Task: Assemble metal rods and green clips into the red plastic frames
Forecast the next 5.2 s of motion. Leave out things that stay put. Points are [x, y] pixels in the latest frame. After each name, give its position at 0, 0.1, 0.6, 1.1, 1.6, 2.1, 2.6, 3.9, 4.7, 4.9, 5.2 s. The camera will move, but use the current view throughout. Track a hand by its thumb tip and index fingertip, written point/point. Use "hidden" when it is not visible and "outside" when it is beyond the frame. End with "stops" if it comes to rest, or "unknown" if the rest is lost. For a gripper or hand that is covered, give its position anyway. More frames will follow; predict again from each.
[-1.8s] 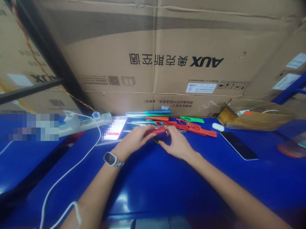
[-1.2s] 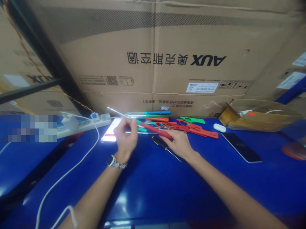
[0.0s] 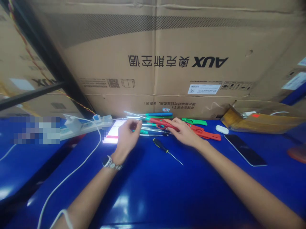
red plastic frame half: hidden hidden hidden [173, 129] [165, 135] [156, 135] [157, 138] [162, 145] [158, 145] [159, 145] [157, 147]
black and yellow screwdriver: [164, 148] [164, 148] [164, 148] [164, 148] [164, 148] [164, 148] [164, 148] [164, 148] [164, 148] [164, 148] [162, 141]
left hand: [143, 122]/[142, 124] [142, 123]/[144, 120] [144, 122]/[147, 123] [154, 123]/[153, 123] [152, 120]/[151, 121] [152, 124]/[152, 125] [145, 131]/[146, 135] [152, 143]/[152, 144] [151, 144]/[151, 143] [155, 153]/[155, 142] [152, 152]/[154, 146]
right hand: [168, 127]/[162, 119] [167, 125]/[161, 118] [166, 123]/[162, 117] [172, 131]/[173, 129] [163, 136]/[160, 135] [153, 137]/[149, 136] [155, 147]/[155, 131] [163, 125]/[160, 122] [158, 145]/[158, 138] [163, 152]/[160, 141] [170, 149]/[168, 143]

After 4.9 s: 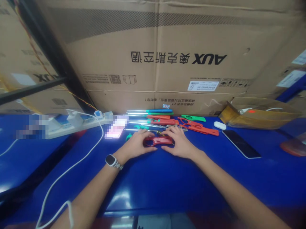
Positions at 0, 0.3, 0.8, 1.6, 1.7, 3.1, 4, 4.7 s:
red plastic frame half: [192, 124] [192, 124] [192, 124] [191, 125] [191, 124] [177, 128] [173, 132] [169, 123]
left hand: [156, 147]/[155, 138] [153, 147]/[155, 141] [157, 147]/[156, 139] [182, 123]/[182, 124] [181, 119]/[183, 120] [159, 122]/[161, 125] [147, 139]/[148, 141] [132, 130]/[134, 130]
right hand: [164, 147]/[161, 136] [171, 144]/[168, 139] [170, 137]/[169, 136] [195, 132]/[193, 132] [196, 130]/[194, 130] [181, 132]/[178, 129] [173, 133]/[171, 129] [147, 130]/[149, 131]

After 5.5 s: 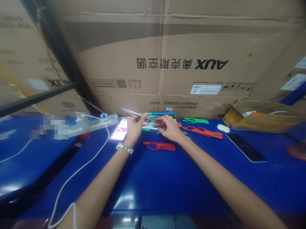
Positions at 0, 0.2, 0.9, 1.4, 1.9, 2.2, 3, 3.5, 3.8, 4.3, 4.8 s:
red plastic frame half: [177, 125] [177, 125] [177, 125] [173, 125] [169, 124] [192, 138] stops
metal rod with wires: [139, 114] [136, 110] [129, 112] [129, 112] [128, 114] [134, 113] [143, 120] [144, 120] [145, 120] [149, 122] [151, 122]
left hand: [148, 113]/[147, 116] [149, 110]/[147, 113] [150, 110]/[147, 111] [151, 111]/[147, 112] [146, 110]/[142, 112] [150, 109]/[147, 111] [157, 121]/[155, 122] [160, 124]/[157, 125] [151, 115]/[156, 123] [160, 122]/[161, 129] [161, 124]/[159, 121]
right hand: [158, 127]/[156, 121] [160, 123]/[160, 126] [156, 126]/[155, 122] [164, 127]/[160, 125] [165, 125]/[160, 114] [154, 133]/[157, 126] [167, 130]/[165, 128] [163, 131]/[163, 132] [164, 130]/[164, 131] [163, 132]/[163, 133] [162, 133]/[163, 133]

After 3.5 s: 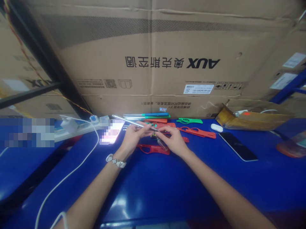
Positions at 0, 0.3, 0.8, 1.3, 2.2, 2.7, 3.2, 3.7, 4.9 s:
metal rod with wires: [134, 123] [135, 123] [140, 125] [142, 124] stops
left hand: [151, 126]/[149, 127] [141, 117]/[148, 125] [151, 124]/[154, 131] [152, 126]/[151, 123] [152, 125]/[150, 131] [152, 126]/[153, 126] [152, 128]/[152, 125] [151, 129]/[150, 123] [154, 129]/[151, 128]

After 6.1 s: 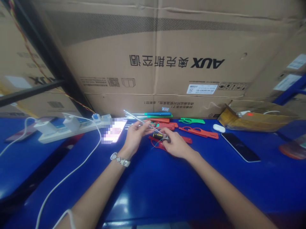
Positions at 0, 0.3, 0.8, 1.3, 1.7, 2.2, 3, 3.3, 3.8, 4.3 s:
left hand: [151, 122]/[150, 122] [150, 121]/[149, 123] [150, 122]/[150, 124] [152, 123]/[150, 124] [152, 123]/[149, 124] [150, 122]/[148, 125] [151, 125]/[150, 125] [150, 125]/[150, 125] [153, 125]/[153, 124] [155, 127]/[155, 125]
right hand: [164, 142]/[158, 136] [161, 137]/[157, 132] [159, 136]/[158, 132] [165, 137]/[160, 129] [162, 138]/[159, 133] [163, 138]/[164, 136] [159, 135]/[161, 138] [160, 137]/[161, 133] [160, 141]/[158, 140] [157, 143]/[159, 142]

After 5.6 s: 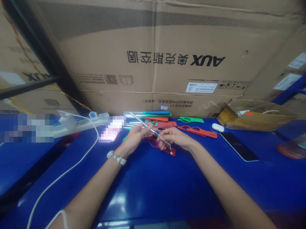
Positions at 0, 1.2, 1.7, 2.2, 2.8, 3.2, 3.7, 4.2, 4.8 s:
left hand: [153, 126]/[154, 125] [151, 123]/[150, 123] [152, 122]/[151, 123] [152, 123]/[151, 123] [154, 126]/[154, 124] [154, 126]/[152, 122] [154, 125]/[154, 126] [156, 128]/[158, 130] [154, 122]/[154, 125]
right hand: [157, 138]/[158, 142] [161, 132]/[162, 135] [160, 133]/[162, 135] [157, 132]/[159, 133] [155, 132]/[158, 134] [156, 132]/[157, 132] [156, 133]/[155, 134] [157, 136]/[162, 134] [162, 146]/[160, 138]

